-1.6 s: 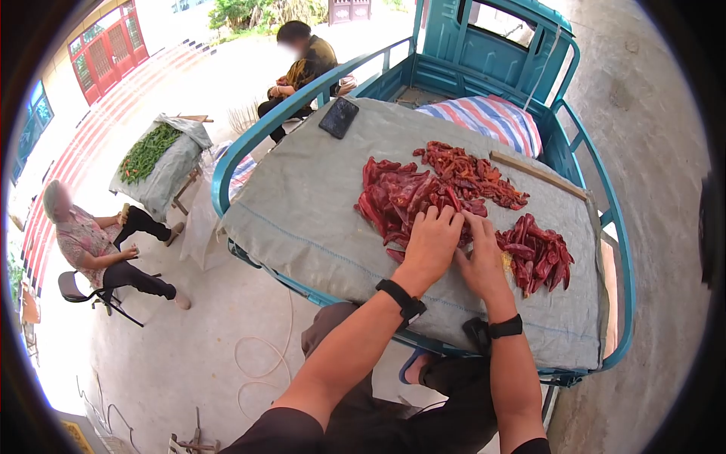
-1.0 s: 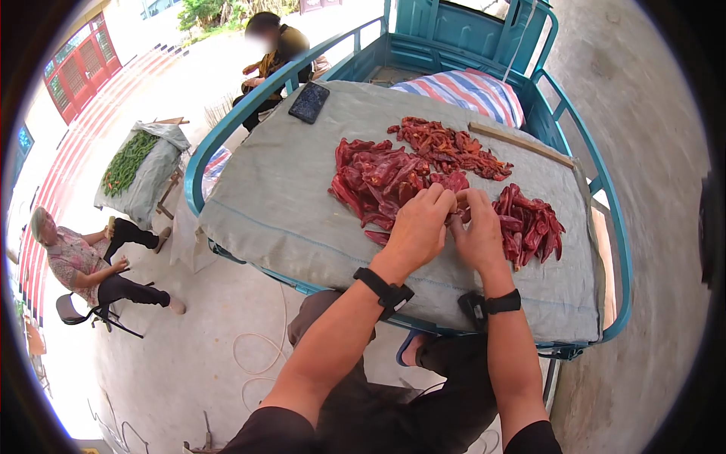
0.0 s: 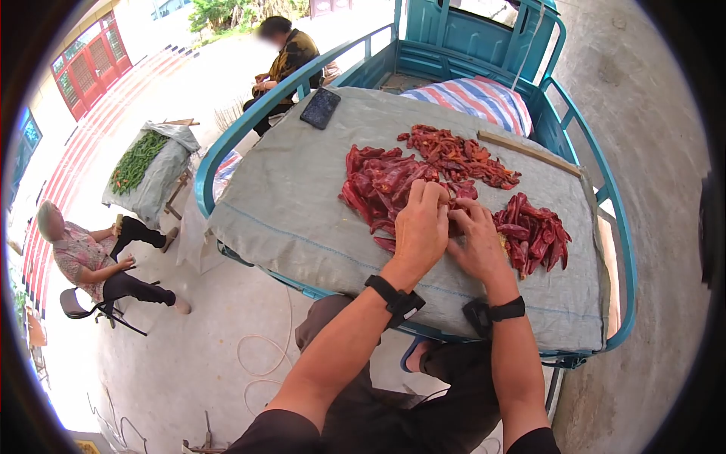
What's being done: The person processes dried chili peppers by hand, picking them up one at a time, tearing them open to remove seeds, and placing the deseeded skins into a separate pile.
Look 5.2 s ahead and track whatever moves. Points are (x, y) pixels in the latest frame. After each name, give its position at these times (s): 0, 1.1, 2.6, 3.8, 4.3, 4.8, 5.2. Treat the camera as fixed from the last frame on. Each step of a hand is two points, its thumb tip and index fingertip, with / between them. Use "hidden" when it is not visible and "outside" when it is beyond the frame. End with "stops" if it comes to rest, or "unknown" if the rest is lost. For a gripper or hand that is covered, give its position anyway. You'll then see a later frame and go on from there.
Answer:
bright red dried chili: hidden (481, 202) (488, 196) (575, 210) (577, 215) (561, 219) hidden
wide dark red dried chili: hidden (450, 204) (456, 205) (461, 208) (469, 211) (480, 214) (483, 216)
left hand: (444, 209)/(441, 199) (442, 215)/(444, 190) (451, 219)/(452, 198) (461, 221)/(458, 195) (469, 227)/(467, 198) (477, 225)/(475, 210) (469, 221)/(468, 208)
right hand: (452, 240)/(453, 213) (493, 213)/(491, 201) (507, 207)/(508, 198) (582, 222)/(584, 219) (579, 222)/(581, 215) (553, 209)/(561, 204) (493, 219)/(496, 208)

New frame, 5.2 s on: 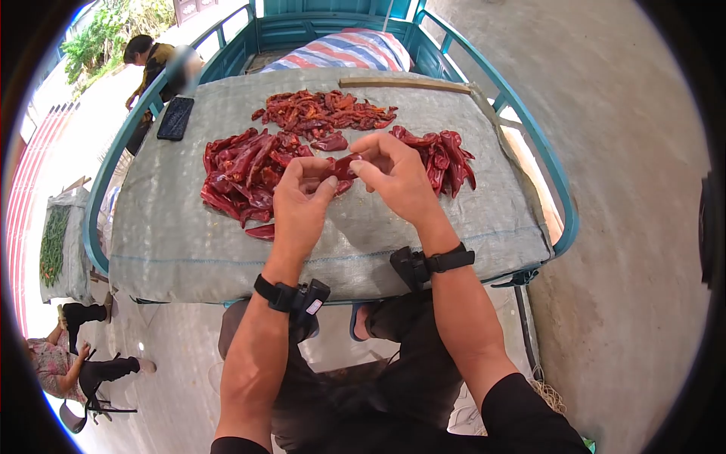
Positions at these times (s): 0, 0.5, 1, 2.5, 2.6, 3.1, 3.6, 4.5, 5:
wide dark red dried chili: (344, 167) (453, 144) hidden hidden hidden hidden hidden hidden hidden
dark red dried chili: hidden (336, 186) (336, 186) (441, 148) (439, 148) hidden hidden hidden hidden
glossy red dried chili: hidden (310, 160) (310, 160) (310, 160) (310, 160) (310, 160) (322, 158) (336, 147) (399, 127)
broad red dried chili: hidden (305, 199) (305, 199) (305, 199) (313, 189) (325, 193) (336, 196) (328, 195) (332, 189)
left hand: (331, 178)/(326, 164) (290, 179)/(288, 163) (323, 191)/(321, 174) (299, 184)/(295, 171) (308, 194)/(307, 180) (328, 214)/(336, 188) (332, 209)/(331, 184) (331, 212)/(318, 184) (329, 204)/(321, 181)
right hand: (354, 166)/(356, 152) (441, 140)/(454, 133) (361, 177)/(361, 158) (435, 151)/(446, 138) (432, 151)/(442, 139) (363, 176)/(362, 159) (352, 188)/(336, 166) (351, 163)/(358, 160) (407, 136)/(419, 141)

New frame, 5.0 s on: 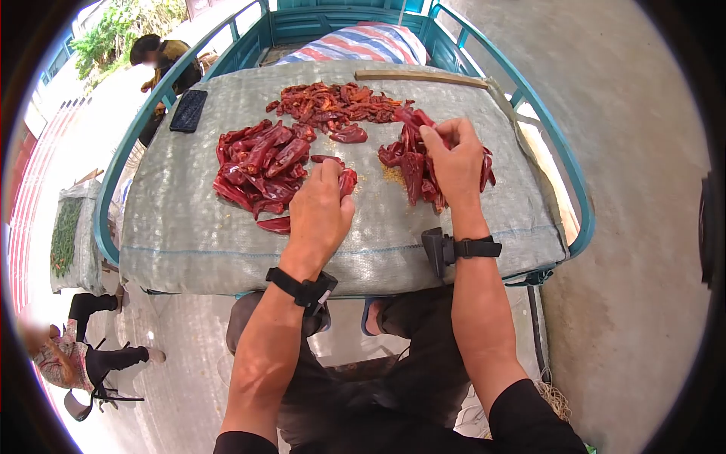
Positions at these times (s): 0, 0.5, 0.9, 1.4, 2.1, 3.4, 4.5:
glossy red dried chili: (416, 119) (445, 117) (368, 142) (349, 160) (352, 153) (315, 174) (340, 154)
broad red dried chili: (347, 182) (355, 166) (345, 147) (322, 162) (337, 159) (316, 160) (340, 151)
wrinkled dark red dried chili: (327, 160) (348, 198) (340, 187) (336, 195) hidden hidden hidden
left hand: (344, 196)/(336, 173) (349, 174)/(341, 154) (327, 161)/(331, 145) (331, 166)/(332, 152) (350, 169)/(339, 154) (324, 162)/(326, 148) (341, 158)/(353, 157)
right hand: (424, 129)/(437, 135) (461, 126)/(468, 129) (370, 160)/(381, 153) (353, 175)/(367, 170) (357, 165)/(367, 170) (343, 172)/(342, 173) (367, 159)/(365, 153)

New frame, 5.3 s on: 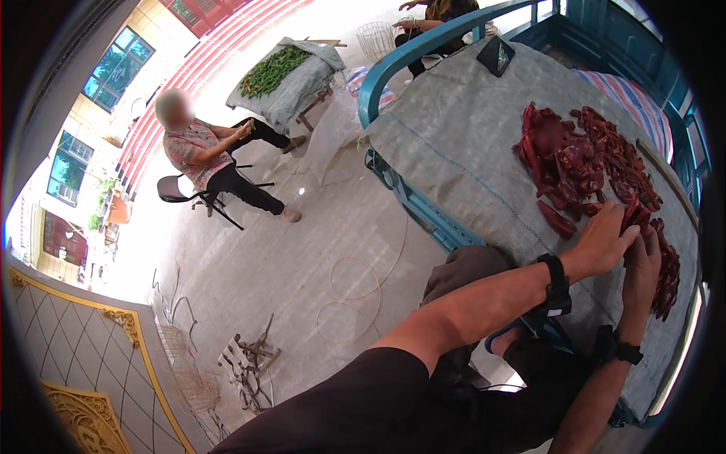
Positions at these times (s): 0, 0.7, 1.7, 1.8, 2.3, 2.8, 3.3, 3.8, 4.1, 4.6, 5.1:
glossy red dried chili: (641, 216) (642, 218) (645, 222) (642, 220) (638, 222) (690, 268) (680, 262) hidden hidden hidden hidden
broad red dried chili: (630, 210) (630, 214) (621, 202) (623, 206) (625, 214) (624, 216) (626, 224) (626, 221) (632, 210) (647, 220) (643, 220)
left hand: (631, 228)/(623, 218) (629, 232)/(623, 219) (620, 207)/(622, 207) (623, 211)/(625, 211) (623, 220)/(627, 217) (624, 222)/(626, 219) (628, 229)/(628, 226) (627, 223)/(629, 223) (625, 219)/(628, 227) (623, 205)/(631, 210) (628, 213)/(632, 221)
right hand: (639, 229)/(635, 220) (638, 230)/(634, 223) (644, 228)/(637, 227) (639, 229)/(633, 228) (633, 231)/(630, 230) (689, 270)/(686, 274) (682, 267)/(682, 274) (662, 239)/(662, 239) (632, 232)/(632, 232) (645, 223)/(641, 219) (640, 225)/(634, 224)

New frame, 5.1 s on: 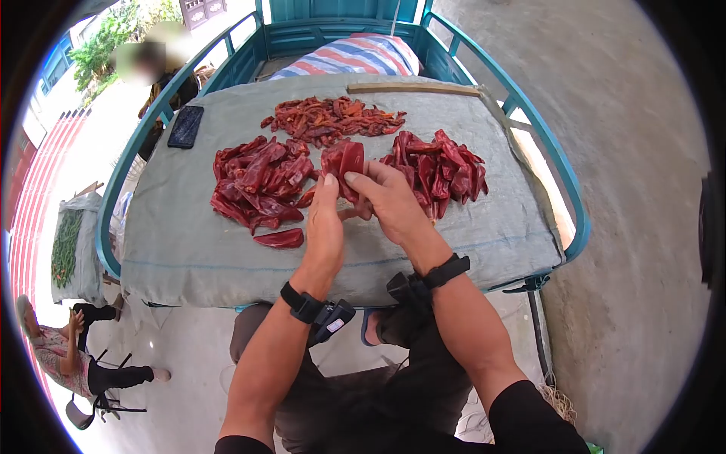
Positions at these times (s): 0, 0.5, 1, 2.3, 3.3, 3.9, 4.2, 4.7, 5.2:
broad red dried chili: (353, 165) (439, 151) hidden hidden hidden hidden hidden hidden hidden
wrinkled dark red dried chili: (334, 162) (430, 165) hidden hidden hidden hidden hidden hidden hidden
orange-red dried chili: (306, 199) (306, 199) (306, 199) (306, 199) (352, 216) (347, 207) (333, 185) (341, 172) (342, 171)
small dark red dried chili: (324, 176) (324, 176) (324, 176) (324, 176) (324, 176) (360, 176) (377, 167) (349, 197) (347, 195)
left hand: (328, 176)/(346, 174) (313, 176)/(322, 171) (331, 187)/(334, 180) (372, 219)/(370, 214) (344, 229)/(349, 209) (339, 217)/(336, 207) (337, 194)/(333, 188) (338, 184)/(338, 180) (340, 187)/(340, 182)
right hand: (349, 173)/(345, 177) (442, 160)/(454, 154) (425, 191)/(433, 163) (408, 171)/(418, 146) (357, 183)/(345, 166) (367, 182)/(368, 179) (380, 174)/(391, 173) (351, 190)/(353, 180) (348, 177)/(352, 170)

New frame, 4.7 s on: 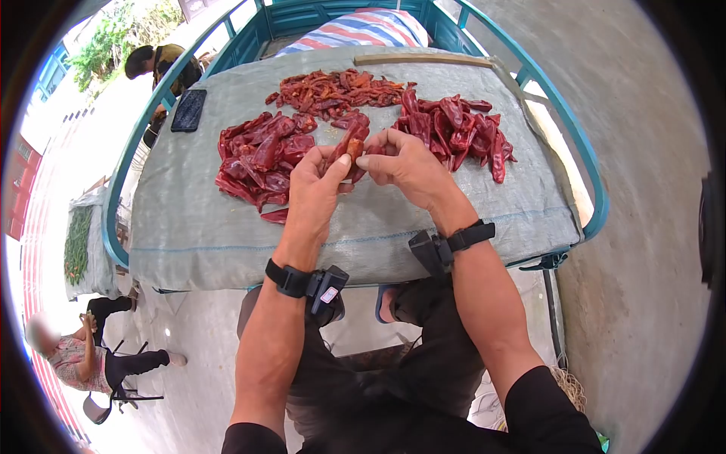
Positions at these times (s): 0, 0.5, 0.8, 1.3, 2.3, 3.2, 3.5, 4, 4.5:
orange-red dried chili: (349, 143) (350, 141) (349, 137) (398, 137) hidden hidden hidden hidden hidden
small dark red dried chili: (360, 169) (357, 168) (367, 167) (403, 159) hidden hidden hidden hidden hidden
short red dried chili: hidden hidden hidden hidden hidden (359, 161) (386, 139) hidden hidden
tapered red dried chili: hidden hidden hidden hidden hidden hidden (335, 171) (335, 171) (352, 178)
left hand: (346, 155)/(347, 151) (348, 158)/(349, 153) (338, 152)/(343, 146) (340, 161)/(345, 150) (313, 171)/(318, 150) (348, 156)/(347, 153) (296, 143)/(296, 138) (329, 177)/(326, 148) (339, 185)/(343, 158)
right hand: (360, 161)/(362, 151) (357, 147)/(361, 140) (365, 143)/(366, 137) (405, 140)/(409, 140) (378, 163)/(382, 151) (364, 169)/(359, 156) (396, 146)/(396, 131) (438, 125)/(444, 110) (358, 190)/(353, 164)

